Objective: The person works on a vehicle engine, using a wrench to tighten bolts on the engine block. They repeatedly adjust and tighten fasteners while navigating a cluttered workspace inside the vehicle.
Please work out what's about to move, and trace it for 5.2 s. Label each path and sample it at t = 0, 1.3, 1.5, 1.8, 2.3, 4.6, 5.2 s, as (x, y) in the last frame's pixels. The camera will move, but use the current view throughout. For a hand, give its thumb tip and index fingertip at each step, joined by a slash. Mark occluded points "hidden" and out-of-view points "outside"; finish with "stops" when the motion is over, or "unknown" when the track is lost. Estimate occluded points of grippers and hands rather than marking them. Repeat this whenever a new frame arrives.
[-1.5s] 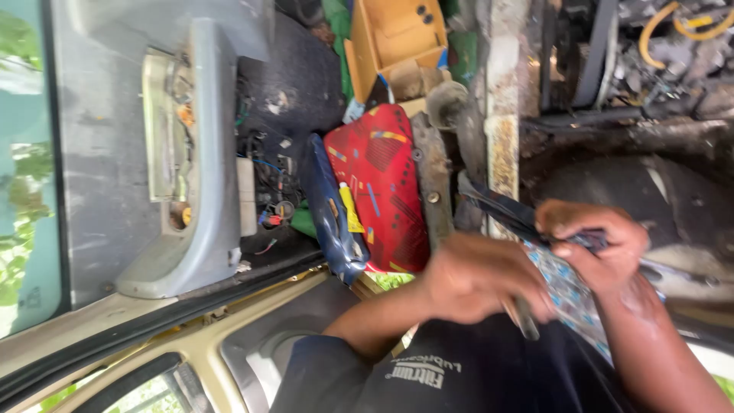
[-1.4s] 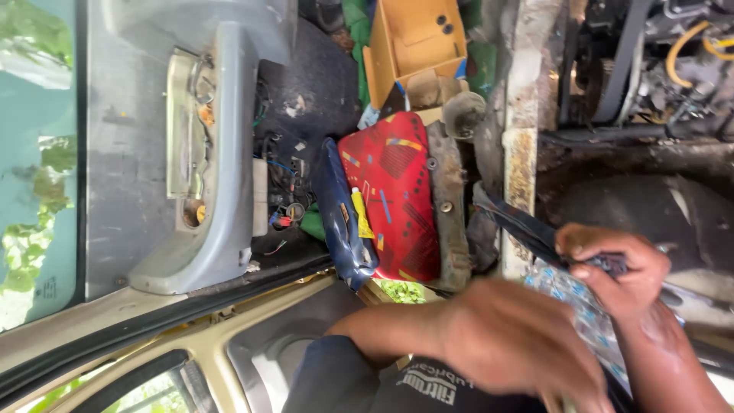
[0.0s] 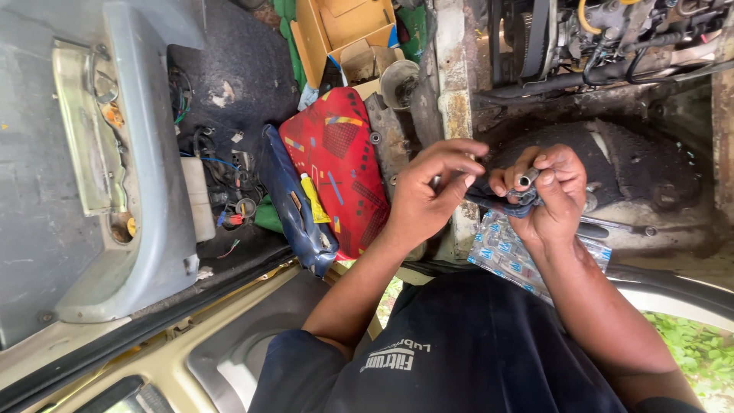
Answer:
dark blue rag: (505, 204) (506, 205) (524, 192) (430, 173) (510, 210) (485, 214) (505, 194)
silver deep socket: (526, 179) (518, 177) (517, 167) (535, 141) (566, 97) hidden outside
short steel hex bit: (468, 159) (465, 170) (478, 197) (493, 195) hidden hidden outside
left hand: (476, 181)/(474, 157) (380, 136)/(443, 123) (368, 145)/(448, 138) (405, 180)/(482, 156) (499, 235)/(490, 220) (538, 173)/(530, 166) outside
right hand: (549, 174)/(540, 173) (532, 173)/(525, 169) (529, 163)/(525, 160) (554, 199)/(545, 194) (576, 96)/(571, 89) outside outside

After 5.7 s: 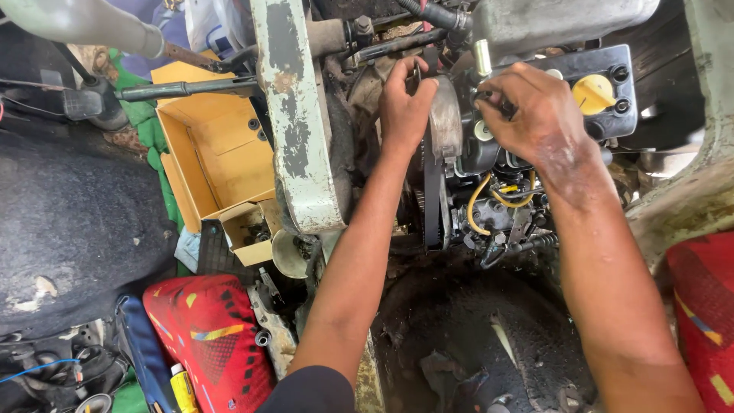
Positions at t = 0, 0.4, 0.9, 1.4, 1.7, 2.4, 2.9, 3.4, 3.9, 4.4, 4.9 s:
short steel hex bit: (416, 72) (414, 74) (413, 72) (460, 90) (491, 102) (578, 136) (646, 79) hidden hidden hidden hidden
left hand: (431, 82)/(425, 72) (428, 78)/(425, 78) (424, 72)/(424, 70) (401, 62)/(399, 57) (367, 88)/(422, 83) (504, 154)/(513, 115) (513, 135)/(511, 113) (517, 130)/(509, 110) (521, 156)/(512, 123) (592, 138)/(594, 56) (639, 59)/(628, 46)
right hand: (484, 100)/(487, 88) (493, 97)/(488, 89) (491, 90)/(490, 91) (491, 124)/(494, 102) (467, 147)/(488, 113) (575, 135)/(594, 131) (647, 85)/(663, 71) (642, 81)/(645, 75) (640, 81)/(634, 82) (631, 77)/(630, 70) (625, 101)/(595, 97)

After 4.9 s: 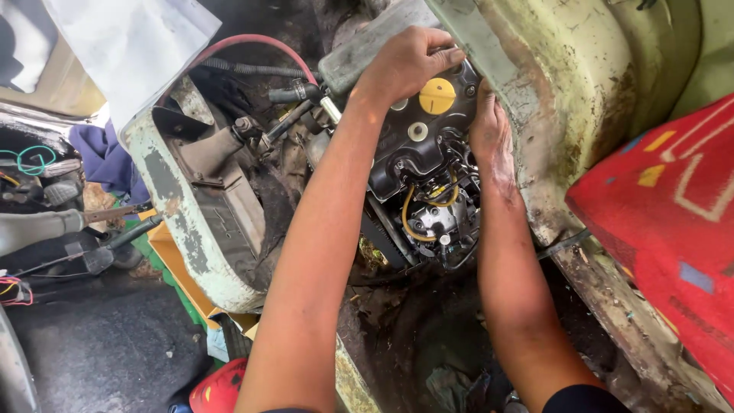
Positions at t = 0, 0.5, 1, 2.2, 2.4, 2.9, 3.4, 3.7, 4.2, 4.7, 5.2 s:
left hand: (459, 59)/(455, 49) (456, 65)/(448, 55) (457, 69)/(454, 62) (467, 58)/(471, 47) (462, 59)/(463, 57) (456, 52)/(452, 51) (460, 52)/(458, 43) (450, 47)/(449, 41) (447, 44)/(445, 35) (446, 53)/(443, 49) (483, 74)/(478, 69)
right hand: (489, 83)/(480, 83) (482, 85)/(474, 81) (473, 91)/(471, 86) (483, 89)/(474, 88) (482, 92)/(474, 89) (472, 93)/(468, 121) (471, 99)/(472, 126) (468, 102)/(470, 117) (473, 99)/(489, 89) (470, 104)/(481, 88) (469, 111)/(483, 69)

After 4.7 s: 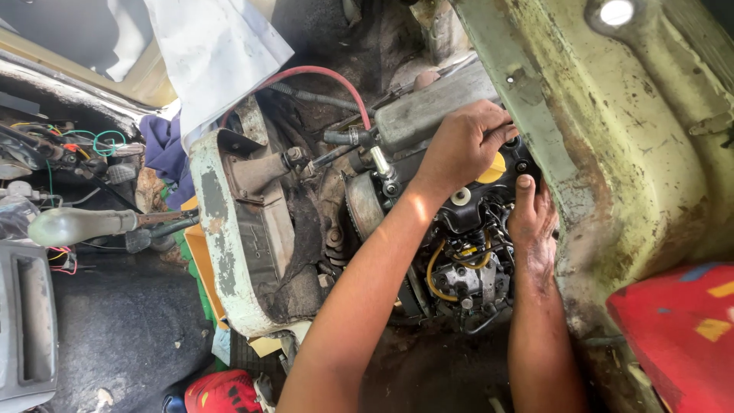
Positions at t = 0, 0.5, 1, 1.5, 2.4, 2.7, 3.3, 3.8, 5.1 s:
short steel hex bit: hidden hidden hidden hidden hidden (508, 104) (513, 135) (512, 127) hidden
left hand: (515, 127)/(513, 122) (548, 144)/(543, 137) (549, 137)/(542, 136) (538, 136)/(541, 125) (525, 157)/(538, 145) (515, 118)/(524, 106) (516, 140)/(520, 129) (525, 126)/(519, 117) (532, 129)/(532, 129)
right hand: (528, 174)/(542, 157) (526, 189)/(550, 145) (541, 177)/(555, 150) (544, 175)/(548, 153) (521, 218)/(556, 183) (448, 335)/(448, 307) (371, 374)/(366, 350) (374, 372)/(363, 345) (370, 379)/(365, 353)

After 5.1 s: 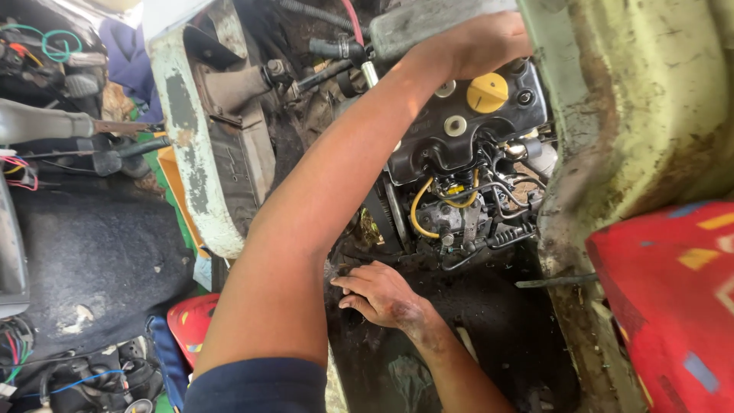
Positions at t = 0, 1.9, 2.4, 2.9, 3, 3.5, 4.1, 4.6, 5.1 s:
dark blue rag: (409, 381) (409, 381) (409, 381) (409, 381) (389, 412) outside (432, 407) stops
left hand: (525, 51)/(525, 53) (540, 45)/(533, 43) unknown
right hand: (340, 307)/(336, 283) (350, 285)/(344, 267) (355, 265)/(343, 251) unknown

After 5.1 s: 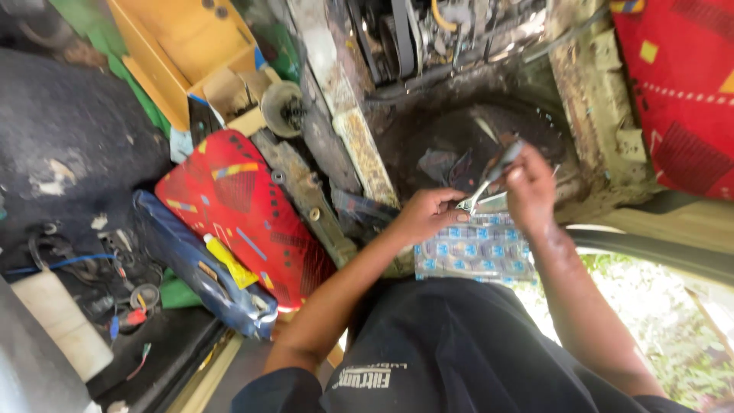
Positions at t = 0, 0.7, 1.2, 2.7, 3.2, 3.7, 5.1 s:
ratchet wrench with grey handle: (487, 181) outside outside outside (403, 27) (424, 18) (410, 25)
left hand: (469, 214)/(473, 197) outside unknown
right hand: (509, 177)/(502, 149) outside/(498, 10) outside (431, 70)/(414, 63) (382, 94)/(369, 84) (396, 81)/(381, 73) (386, 84)/(374, 73)

